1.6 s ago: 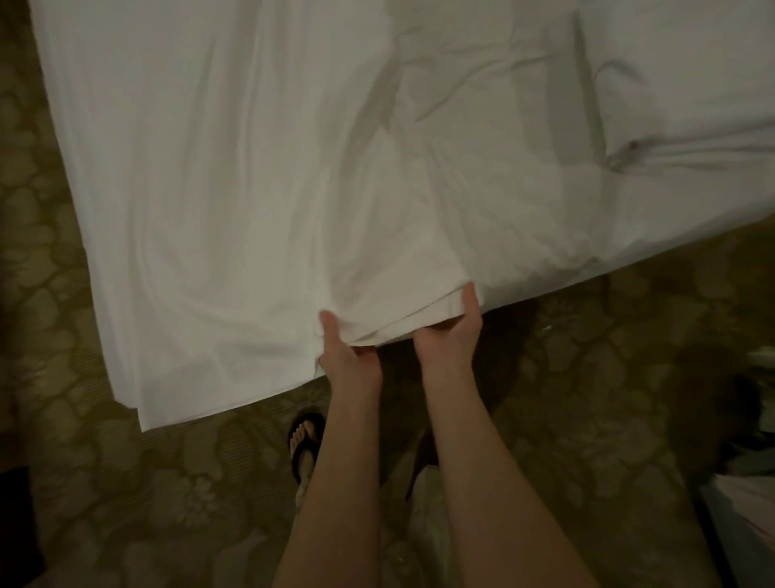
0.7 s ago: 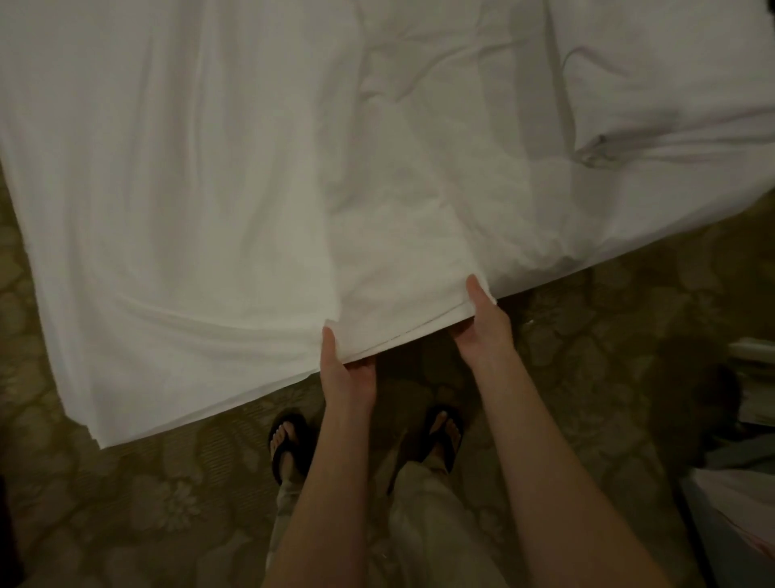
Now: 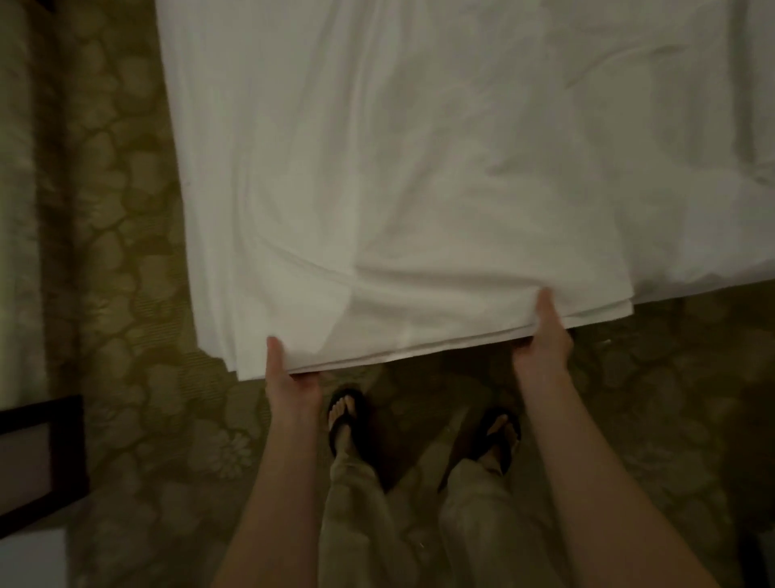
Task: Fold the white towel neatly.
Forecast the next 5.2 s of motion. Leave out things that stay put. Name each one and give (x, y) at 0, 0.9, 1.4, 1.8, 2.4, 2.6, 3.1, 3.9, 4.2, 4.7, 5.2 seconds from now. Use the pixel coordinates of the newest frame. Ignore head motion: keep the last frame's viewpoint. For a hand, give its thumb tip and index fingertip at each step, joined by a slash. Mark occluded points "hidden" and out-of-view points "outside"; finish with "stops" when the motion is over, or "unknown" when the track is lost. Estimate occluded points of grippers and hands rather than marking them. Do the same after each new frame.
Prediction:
large white towel: (400, 176) (370, 195) (388, 189) (396, 178) (386, 172) (383, 170) (383, 169) (417, 151) (412, 151) (407, 159) (395, 169)
left hand: (277, 330)/(286, 324) (257, 346)/(257, 347) (311, 332)/(325, 325) (404, 295)/(413, 290) (363, 269)/(379, 262) (393, 272)/(413, 269) (507, 268)/(514, 273) (531, 201)/(584, 214) (526, 254)/(536, 253) (383, 293)/(392, 290) (247, 304)/(259, 295)
right hand: (528, 287)/(530, 299) (449, 299)/(454, 301) (520, 289)/(516, 295) (572, 283)/(553, 279) (601, 277)/(559, 272) (600, 261)/(564, 252) (611, 270)/(578, 276) (673, 270)/(590, 252) (607, 251)/(564, 248) (609, 243)/(600, 251) (617, 245)/(597, 255)

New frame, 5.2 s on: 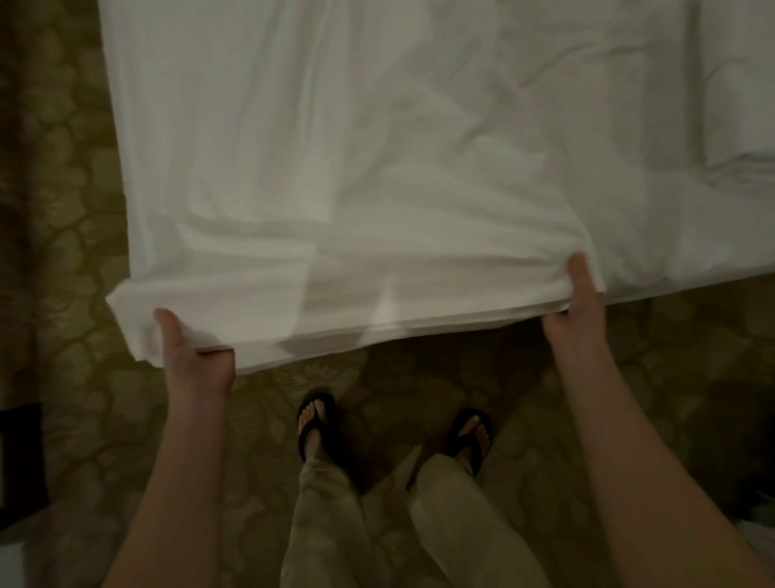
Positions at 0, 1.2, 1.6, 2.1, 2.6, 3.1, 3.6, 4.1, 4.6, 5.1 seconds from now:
large white towel: (339, 170) (312, 148) (333, 143) (361, 113) (327, 134) (312, 107) (282, 58) (289, 56) outside outside
left hand: (183, 312)/(199, 302) (184, 307)/(177, 304) (196, 206)/(189, 213) (197, 213)/(198, 216) (205, 185)/(197, 188) (213, 73)/(207, 65) (168, 1)/(168, 9) (158, 29)/(156, 34) outside outside
right hand: (568, 249)/(552, 259) (324, 337)/(321, 344) (285, 332)/(298, 342) (294, 329)/(293, 342) (201, 331)/(184, 330) (193, 157)/(202, 167) (192, 161)/(202, 174) (184, 184)/(192, 206) (167, 81)/(178, 115) outside

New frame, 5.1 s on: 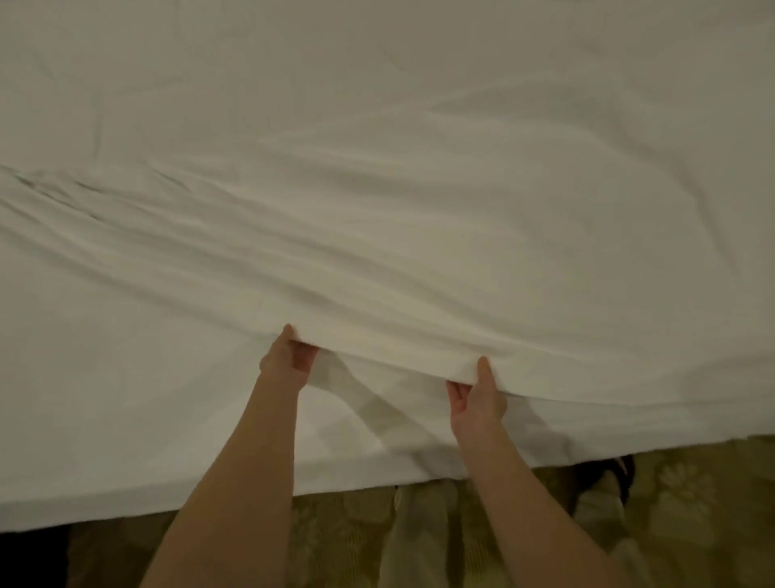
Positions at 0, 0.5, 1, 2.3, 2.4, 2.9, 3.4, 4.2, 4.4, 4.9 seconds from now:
large white towel: (424, 236) (392, 253) (424, 276) (606, 229) (610, 229) (558, 250) (383, 295) (277, 308) (264, 302) (240, 304)
left hand: (294, 323)/(302, 326) (250, 371)/(262, 365) (363, 414)/(369, 413) (757, 369)/(727, 368) (729, 374)/(706, 373) (574, 394)/(570, 393) (328, 424)/(333, 425) (153, 383)/(159, 381) (140, 429)/(152, 423) (123, 443)/(130, 441)
right hand: (473, 354)/(471, 361) (514, 334)/(511, 337) (581, 386)/(572, 390) outside outside (696, 378)/(672, 377) (415, 427)/(418, 425) (237, 406)/(250, 394) (230, 417)/(240, 408) (227, 452)/(242, 446)

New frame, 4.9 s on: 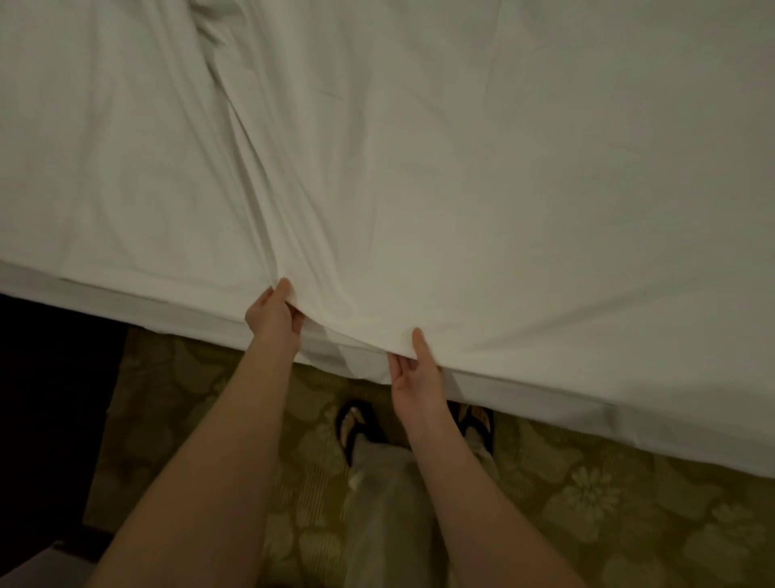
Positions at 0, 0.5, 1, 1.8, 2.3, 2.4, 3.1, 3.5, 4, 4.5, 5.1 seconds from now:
large white towel: (496, 170) (368, 144) (307, 145) (264, 146) (196, 127) (175, 125) (120, 100) (158, 110) (37, 82) (48, 125) (110, 129)
left hand: (294, 280)/(292, 282) (200, 170)/(204, 179) (129, 227)/(142, 230) (86, 253)/(94, 259) (45, 156)/(52, 173) (47, 146)/(44, 162) (5, 89)/(19, 90) (66, 20)/(80, 38) outside outside outside
right hand: (410, 329)/(409, 329) (268, 248)/(284, 253) (235, 264)/(245, 265) (222, 294)/(243, 304) (111, 253)/(133, 258) (102, 242)/(113, 247) (68, 114)/(83, 120) (108, 23)/(100, 42) (6, 28)/(3, 35) outside outside/(40, 237)

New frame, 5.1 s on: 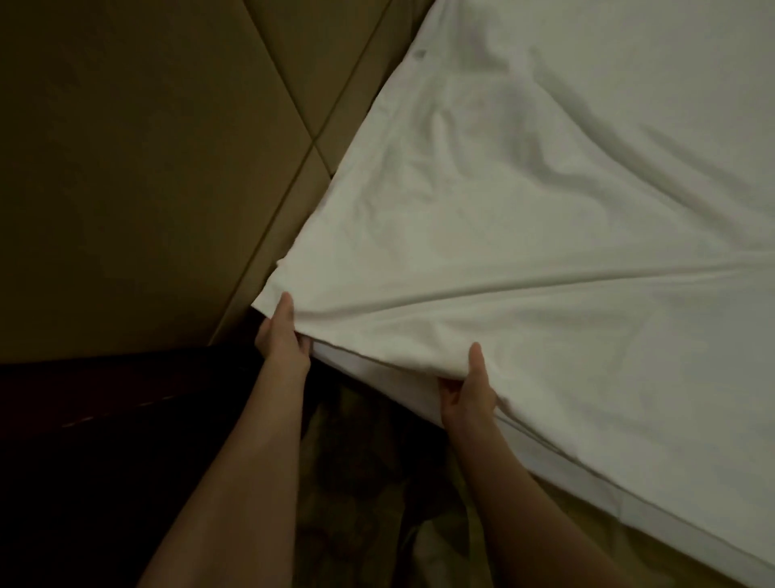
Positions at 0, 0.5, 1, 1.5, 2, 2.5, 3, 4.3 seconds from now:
large white towel: (557, 255) (568, 266) (587, 295) (587, 295) (535, 256) (525, 231) (533, 242) (581, 272)
left hand: (295, 296)/(294, 304) (304, 279)/(288, 285) (404, 285)/(383, 260) (473, 184)/(441, 170) (496, 21)/(440, 32) outside (470, 19)/outside (546, 64)/(528, 41)
right hand: (469, 340)/(477, 362) (523, 363)/(518, 362) (471, 310)/(448, 347) (617, 155)/(621, 144) (568, 52)/(564, 81) (538, 41)/(548, 56) (569, 58)/(582, 67) (642, 69)/(640, 73)

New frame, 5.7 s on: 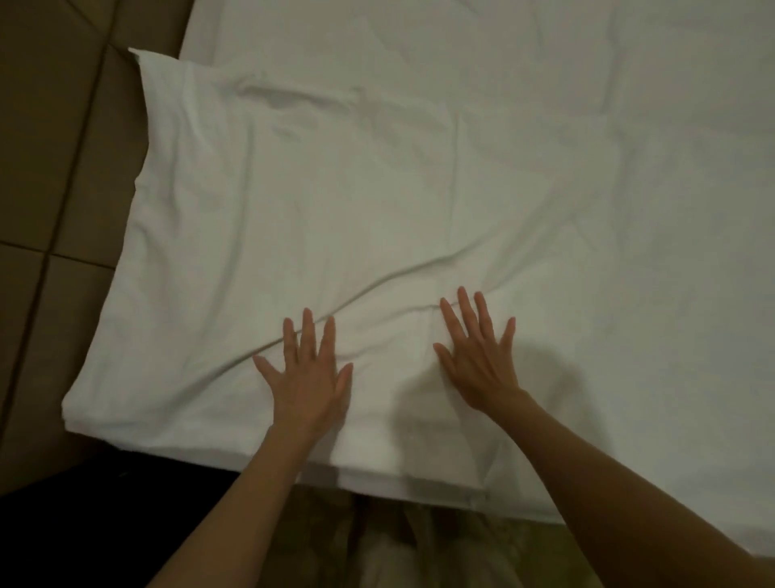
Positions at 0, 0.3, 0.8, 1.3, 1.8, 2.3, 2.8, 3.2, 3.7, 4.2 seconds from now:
large white towel: (448, 291) (494, 312) (549, 343) (574, 342) (619, 348) (658, 357) (615, 360) (558, 335) (404, 308) (337, 265)
left hand: (348, 359)/(325, 315) (358, 452)/(336, 410) (369, 449)/(365, 452) (390, 451)/(380, 449) (484, 475)/(481, 467) (472, 475)/(463, 465) (484, 438)/(462, 396) (364, 402)/(343, 366) (283, 343)/(264, 308) (203, 219)/(191, 216)
right hand: (439, 344)/(447, 309) (464, 441)/(466, 399) (532, 464)/(527, 468) (548, 484)/(532, 490) (663, 496)/(649, 501) (660, 491)/(645, 485) (556, 444)/(551, 418) (450, 444)/(464, 395) (312, 340)/(331, 298) (268, 216)/(278, 190)

